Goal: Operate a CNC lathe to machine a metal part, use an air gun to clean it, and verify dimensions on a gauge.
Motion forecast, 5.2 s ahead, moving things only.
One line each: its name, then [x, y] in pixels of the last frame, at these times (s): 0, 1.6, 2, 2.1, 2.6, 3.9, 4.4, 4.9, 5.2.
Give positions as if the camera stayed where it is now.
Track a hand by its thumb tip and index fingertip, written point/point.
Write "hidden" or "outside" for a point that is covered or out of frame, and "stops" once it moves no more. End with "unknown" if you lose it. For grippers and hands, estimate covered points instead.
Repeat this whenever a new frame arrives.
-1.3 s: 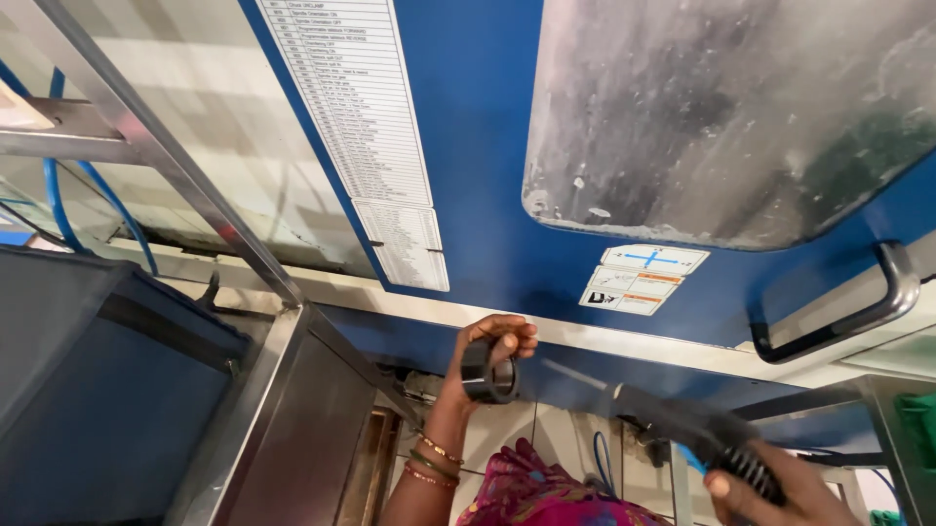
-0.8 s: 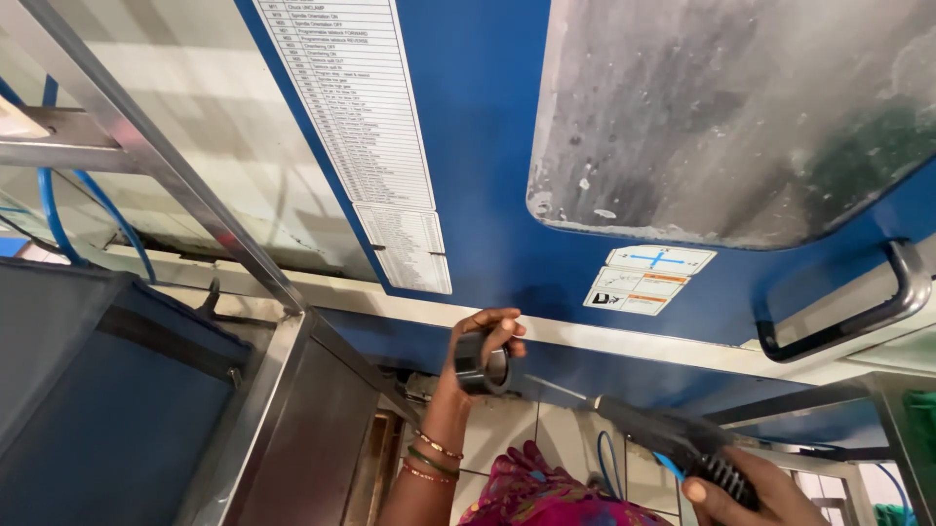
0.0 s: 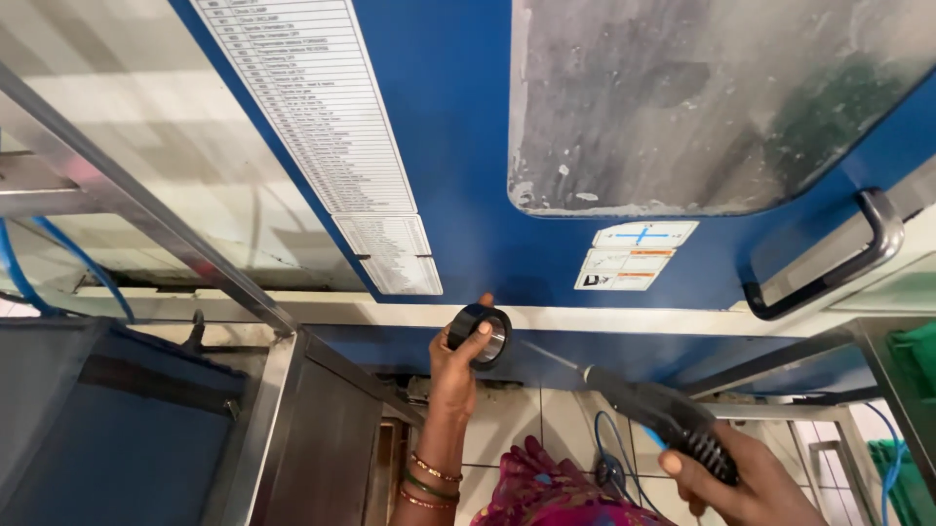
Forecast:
black metal ring: [478, 335] outside outside outside outside outside outside outside outside
left hand: [490, 324]/[489, 310] outside outside outside outside outside outside outside outside

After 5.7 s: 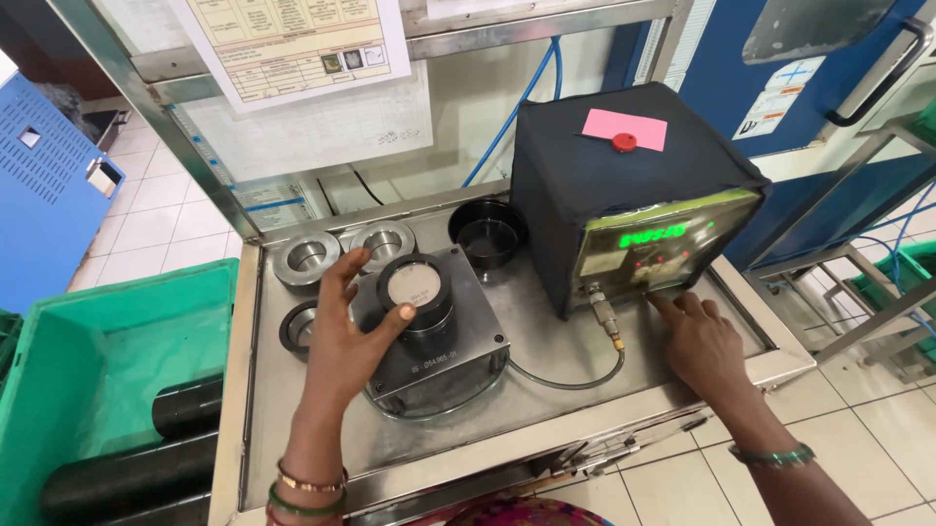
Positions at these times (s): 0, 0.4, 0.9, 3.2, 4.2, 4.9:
black metal ring: [414, 289] [416, 293] [405, 294] [148, 442] [85, 484] [85, 484]
small pink paper slip: hidden hidden [651, 314] [560, 329] outside outside
left hand: [411, 308]/[358, 252] [436, 316]/[388, 240] [428, 336]/[400, 246] [151, 422]/[156, 438] [189, 383]/[207, 376] [183, 423]/[199, 412]
right hand: [680, 330]/[653, 298] [677, 326]/[649, 298] [683, 332]/[663, 324] [565, 320]/[559, 306] [229, 498]/[208, 483] outside/[242, 513]

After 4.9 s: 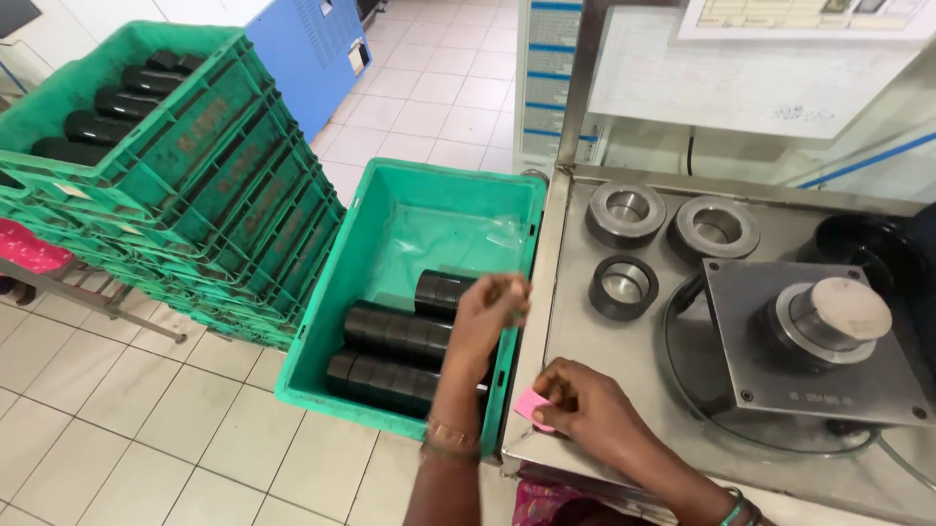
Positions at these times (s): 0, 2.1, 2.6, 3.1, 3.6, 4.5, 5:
left hand: [518, 286]/[523, 282] outside outside outside outside outside outside

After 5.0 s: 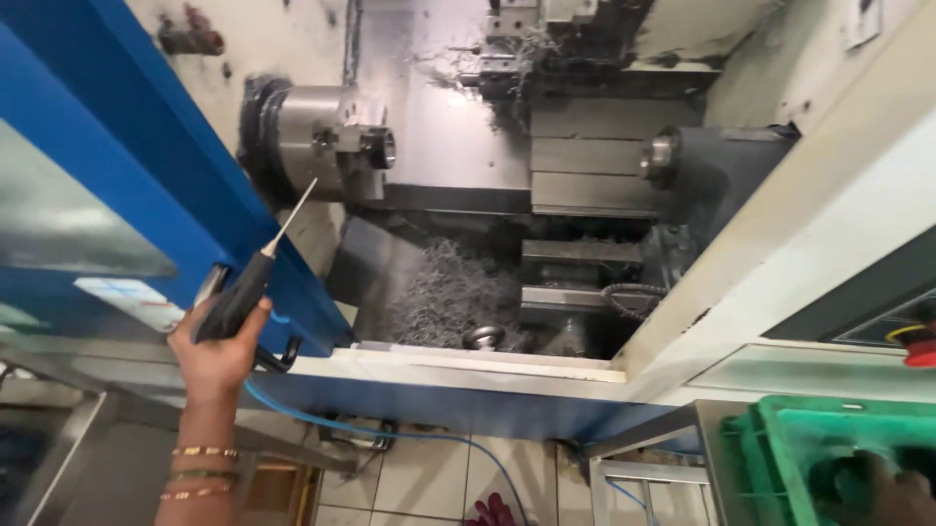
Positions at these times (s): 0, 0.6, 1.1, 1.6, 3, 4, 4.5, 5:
black air gun with thin nozzle: [237, 297] [178, 341] [317, 415] [408, 250] [411, 276] [386, 180] [369, 111] [402, 176]
black metal ring: [848, 482] [720, 415] [504, 280] [490, 189] [414, 92] [534, 174] [505, 182] [470, 142]
black metal ring: [380, 148] [380, 148] [380, 148] [380, 148] [400, 144] [504, 200] [490, 211] [459, 169]
blue sliding lathe door with window: [110, 197] [70, 212] [153, 191] stops
left hand: [266, 302]/[240, 294] [215, 350]/[206, 327] [342, 462]/[353, 431] [443, 297]/[421, 308] [417, 322]/[411, 312] [478, 263]/[460, 266] [387, 133]/[367, 158] [427, 213]/[393, 217]
right hand: [794, 518]/[818, 465] [760, 458]/[733, 385] [521, 290]/[511, 252] [508, 172]/[485, 182] [441, 73]/[398, 101] [561, 151]/[526, 160] [529, 158]/[493, 178] [491, 121]/[464, 138]

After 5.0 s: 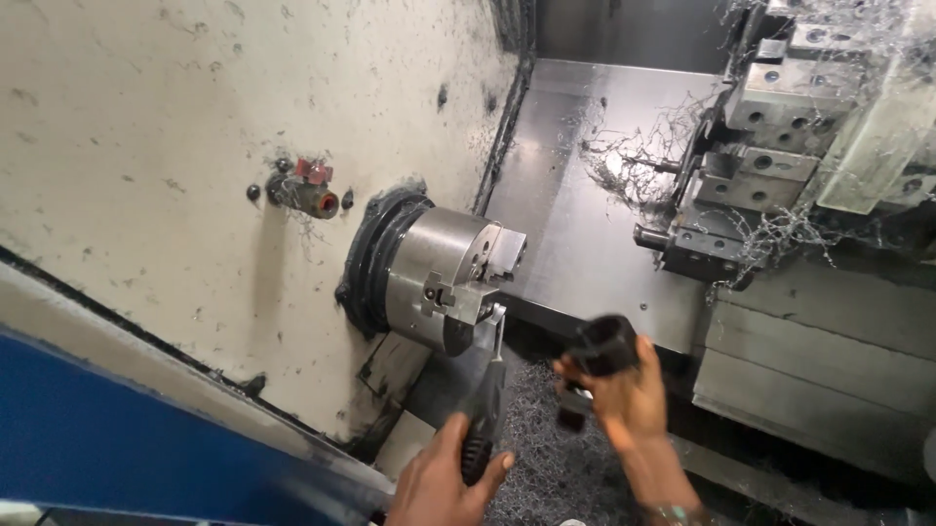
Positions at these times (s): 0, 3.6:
black metal ring: [604, 345] [518, 291]
black metal ring: [573, 406] [559, 364]
right hand: [646, 337]/[598, 334] [518, 309]/[540, 279]

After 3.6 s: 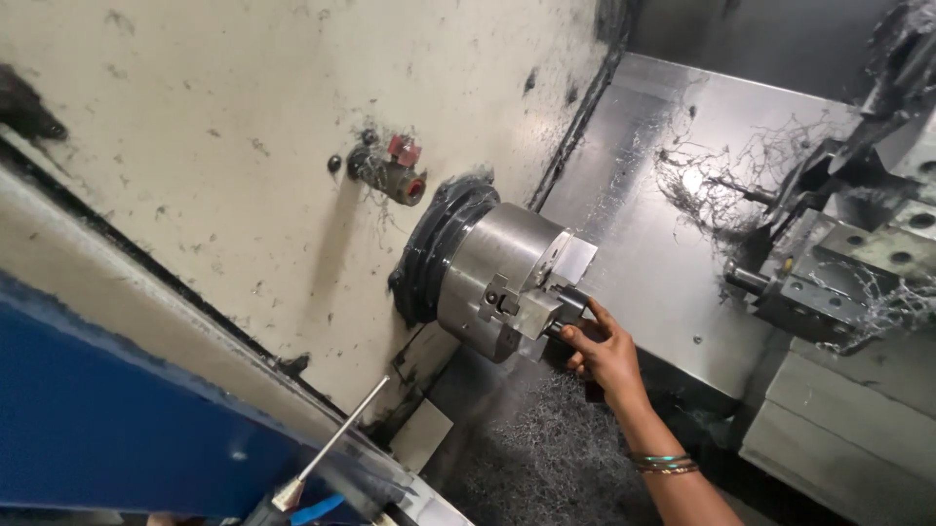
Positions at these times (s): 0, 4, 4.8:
black metal ring: [566, 310] [572, 311] [496, 395]
black metal ring: [594, 390] [595, 390] outside
right hand: [565, 330]/[590, 300] [564, 335]/[589, 304] outside

